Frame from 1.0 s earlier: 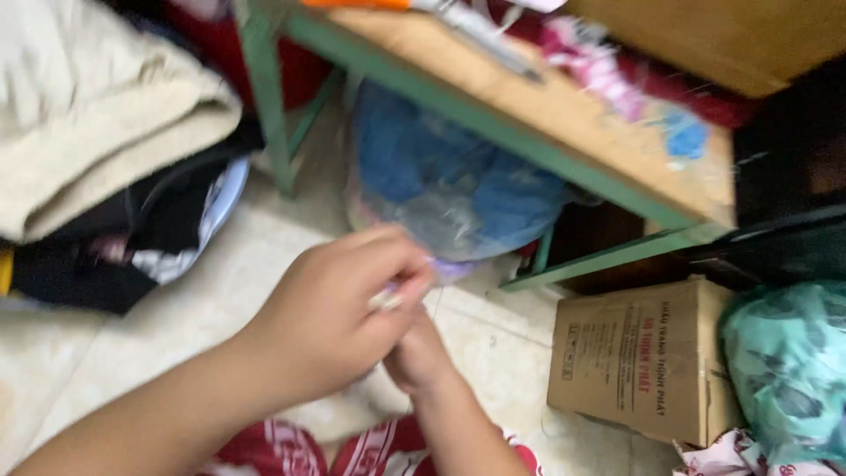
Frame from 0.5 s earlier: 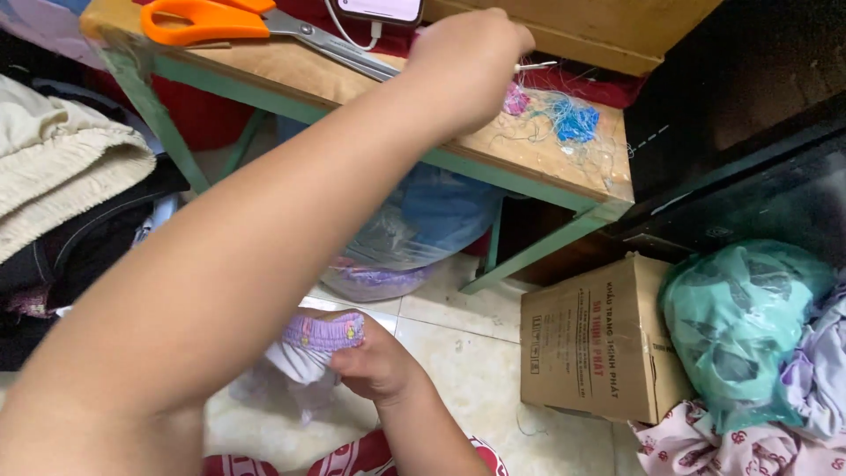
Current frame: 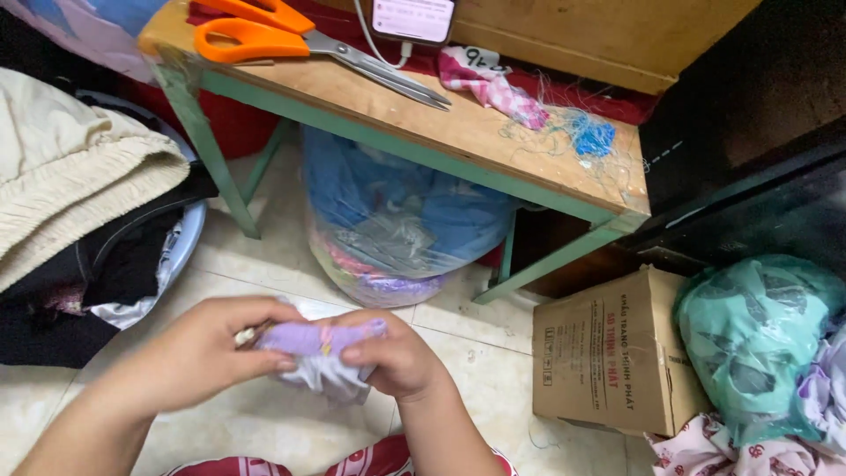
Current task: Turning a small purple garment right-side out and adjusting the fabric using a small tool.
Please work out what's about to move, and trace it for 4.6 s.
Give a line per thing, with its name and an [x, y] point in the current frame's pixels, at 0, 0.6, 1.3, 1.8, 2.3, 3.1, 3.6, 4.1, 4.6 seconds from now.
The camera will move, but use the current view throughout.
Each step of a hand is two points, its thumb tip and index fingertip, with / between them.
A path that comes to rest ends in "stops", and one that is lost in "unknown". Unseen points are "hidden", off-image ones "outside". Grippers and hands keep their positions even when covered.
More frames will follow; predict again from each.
small lavender garment with purple waistband: [324, 354] [309, 396] [266, 376] [268, 384] [286, 344] [315, 349] [305, 380] [337, 352] [331, 361]
small white-handled seam ripper: [246, 337] [194, 417] [187, 338] [193, 332] [184, 317] [141, 331] [250, 364] hidden hidden
left hand: [278, 368]/[300, 332] [234, 431]/[247, 433] [229, 347]/[242, 348] [235, 343]/[249, 342] [222, 309]/[213, 287] [182, 298]/[165, 314] [285, 377]/[298, 360] [262, 385]/[286, 351] [276, 407]/[290, 372]
right hand: [352, 355]/[330, 350] [416, 325]/[393, 323] [345, 329]/[318, 325] [337, 365]/[325, 364] [330, 363]/[321, 345] [359, 346]/[339, 318] [315, 403]/[308, 366] [356, 348]/[337, 331] [357, 362]/[351, 332]

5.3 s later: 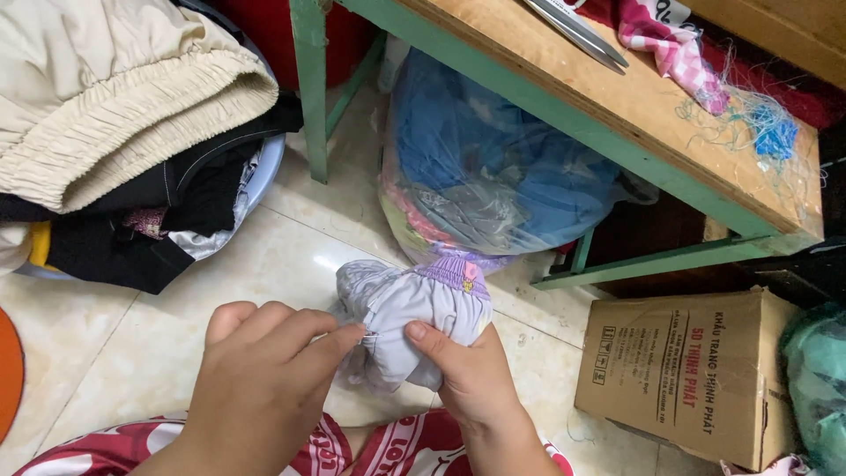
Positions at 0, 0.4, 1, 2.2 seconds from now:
right hand: [417, 333]/[415, 300] [422, 324]/[417, 297] [418, 325]/[414, 298] [440, 310]/[429, 289]

